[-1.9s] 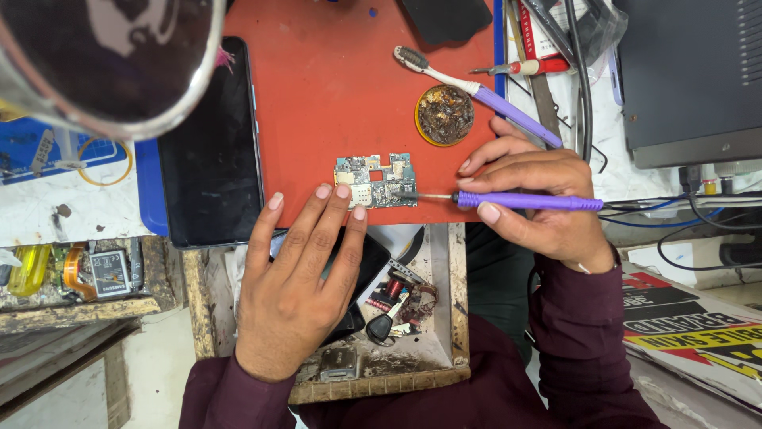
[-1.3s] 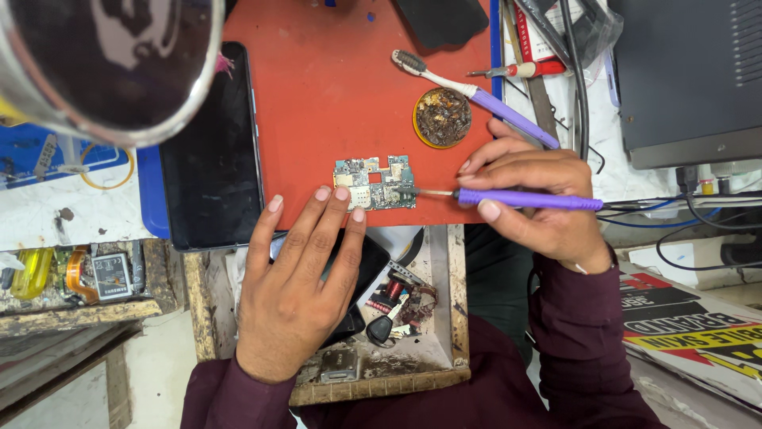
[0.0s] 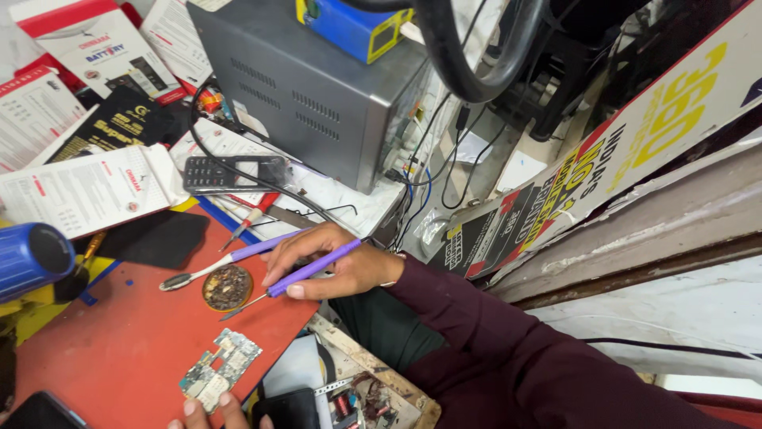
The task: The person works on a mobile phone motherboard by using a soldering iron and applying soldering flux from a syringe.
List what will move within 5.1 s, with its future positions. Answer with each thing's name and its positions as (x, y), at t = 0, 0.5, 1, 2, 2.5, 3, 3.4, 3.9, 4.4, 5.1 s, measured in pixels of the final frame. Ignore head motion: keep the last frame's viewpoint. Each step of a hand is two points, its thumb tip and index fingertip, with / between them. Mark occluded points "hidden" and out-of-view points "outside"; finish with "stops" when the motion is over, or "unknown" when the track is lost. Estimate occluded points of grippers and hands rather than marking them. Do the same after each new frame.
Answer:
phone motherboard: (221, 368) (221, 368) (221, 368) (221, 368) (221, 368) (221, 368) (221, 368) (221, 368) (221, 368) (224, 346)
right hand: (293, 295)/(273, 285) (291, 289)/(277, 280) (303, 298)/(295, 291) (295, 295)/(286, 288) (294, 297)/(289, 293) (297, 301)/(289, 295) (294, 302)/(282, 295) (292, 297)/(280, 290) (294, 297)/(284, 290) (292, 298)/(287, 290)

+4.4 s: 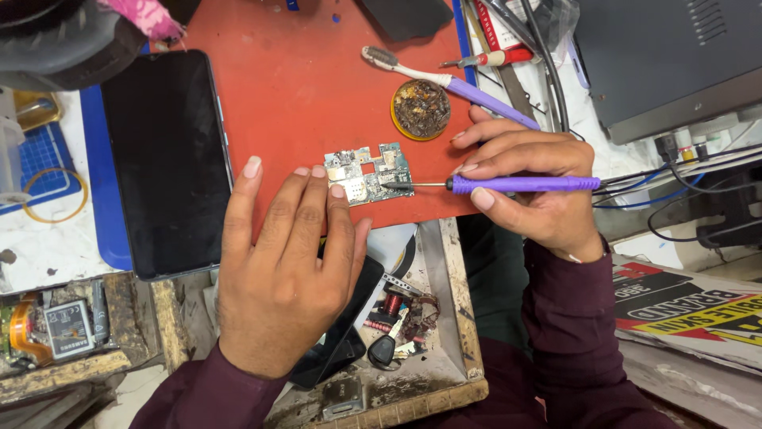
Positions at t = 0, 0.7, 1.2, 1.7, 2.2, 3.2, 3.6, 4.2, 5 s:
purple soldering iron: (508, 184) (507, 185) (530, 164) (520, 193) (510, 197) (529, 184) (532, 181) (525, 185) (515, 191)
phone motherboard: (369, 175) (366, 177) (368, 190) (375, 190) (366, 197) (362, 193) stops
clear flux syringe: (7, 153) (7, 153) (7, 153) (7, 153) (7, 153) outside (218, 337) (262, 281) (279, 267)
left hand: (358, 218)/(332, 192) (335, 215)/(326, 213) (390, 238)/(340, 213) (370, 239)/(366, 213) (384, 240)/(363, 218) outside (225, 382)/(187, 340) (273, 267)/(254, 257) (289, 259)/(274, 248)
right hand: (473, 192)/(471, 175) (475, 191)/(470, 176) (501, 159)/(499, 138) (486, 194)/(481, 180) (467, 199)/(467, 183) (498, 185)/(491, 168) (499, 181)/(493, 171) (487, 185)/(483, 177) (473, 188)/(470, 173)

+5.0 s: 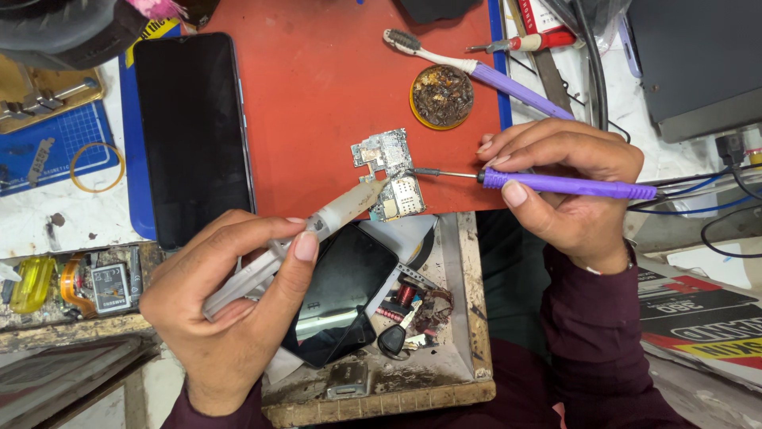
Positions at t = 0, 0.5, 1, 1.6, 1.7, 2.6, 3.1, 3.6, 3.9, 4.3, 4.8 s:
purple soldering iron: (550, 184) (544, 185) (541, 186) (542, 185) (542, 184) (537, 190) (551, 172) (550, 177) (554, 171) (569, 166) (550, 176)
clear flux syringe: (298, 242) (298, 242) (296, 244) (296, 247) (296, 246) (296, 247) (162, 232) (41, 107) (35, 106) (25, 103) (25, 103)
left hand: (308, 235)/(294, 223) (310, 236)/(294, 221) (309, 234)/(292, 224) (308, 237)/(291, 227) (308, 238)/(291, 227) (309, 239)/(292, 228) (142, 237)/(125, 231) (52, 122)/(25, 81) (91, 132)/(53, 80) (331, 227)/(293, 174) (419, 222)/(364, 159)
right hand: (503, 178)/(502, 162) (498, 179)/(497, 164) (494, 182)/(495, 166) (496, 181)/(497, 164) (496, 180)/(497, 163) (490, 185)/(492, 169) (506, 170)/(506, 157) (508, 175)/(505, 155) (517, 168)/(510, 145) (533, 160)/(530, 139) (515, 177)/(511, 154)

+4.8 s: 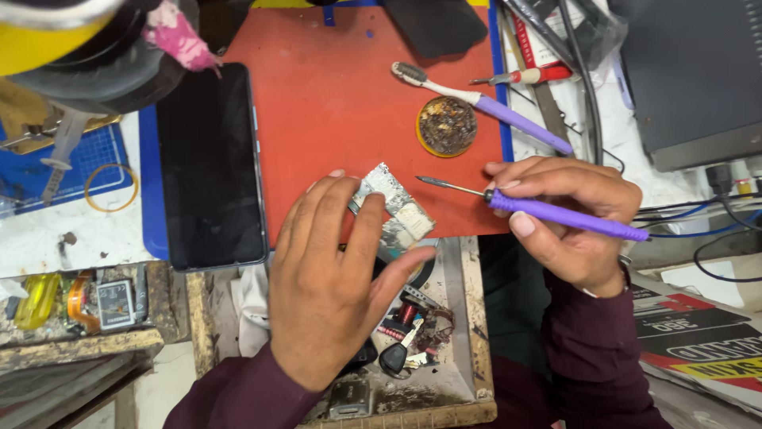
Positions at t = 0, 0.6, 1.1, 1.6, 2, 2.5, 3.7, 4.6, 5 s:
purple soldering iron: (550, 212) (553, 202) (537, 230) (531, 221) (527, 219) (529, 218) (531, 207) stops
left hand: (424, 253)/(373, 194) (426, 253)/(369, 196) (415, 242)/(369, 205) (417, 239)/(371, 204) (416, 240)/(370, 205) (414, 238)/(360, 186) (417, 232)/(352, 206) stops
right hand: (516, 211)/(512, 189) (517, 193)/(511, 176) (496, 215)/(498, 201) (486, 207)/(489, 196) (483, 206)/(487, 194) (484, 206)/(491, 197) (472, 194)/(479, 181) stops

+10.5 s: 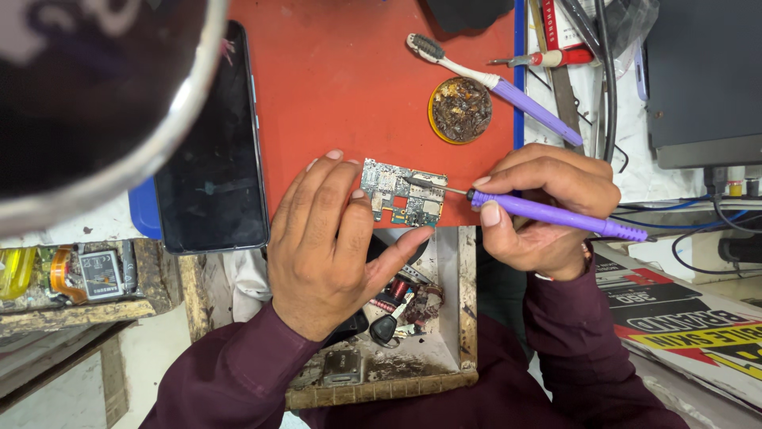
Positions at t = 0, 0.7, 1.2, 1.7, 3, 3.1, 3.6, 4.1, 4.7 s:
purple soldering iron: (541, 212) (539, 215) (539, 211) (539, 213) (534, 185) (536, 172) (514, 148) (524, 164) (507, 172)
phone motherboard: (404, 193) (404, 193) (404, 193) (404, 193) (402, 204) (403, 202) (385, 182) (382, 169) (381, 145)
left hand: (423, 228)/(364, 202) (422, 227)/(363, 201) (422, 227)/(362, 205) (422, 227)/(364, 202) (411, 238)/(354, 184) (407, 234)/(361, 174) (387, 203)/(347, 138) (383, 204)/(333, 136) (392, 194)/(346, 161)
right hand: (482, 196)/(491, 180) (480, 196)/(489, 182) (480, 193)/(490, 181) (481, 194)/(490, 179) (490, 177)/(488, 164) (493, 169)/(485, 158) (475, 140)/(466, 131) (477, 151)/(475, 138) (459, 164)/(456, 146)

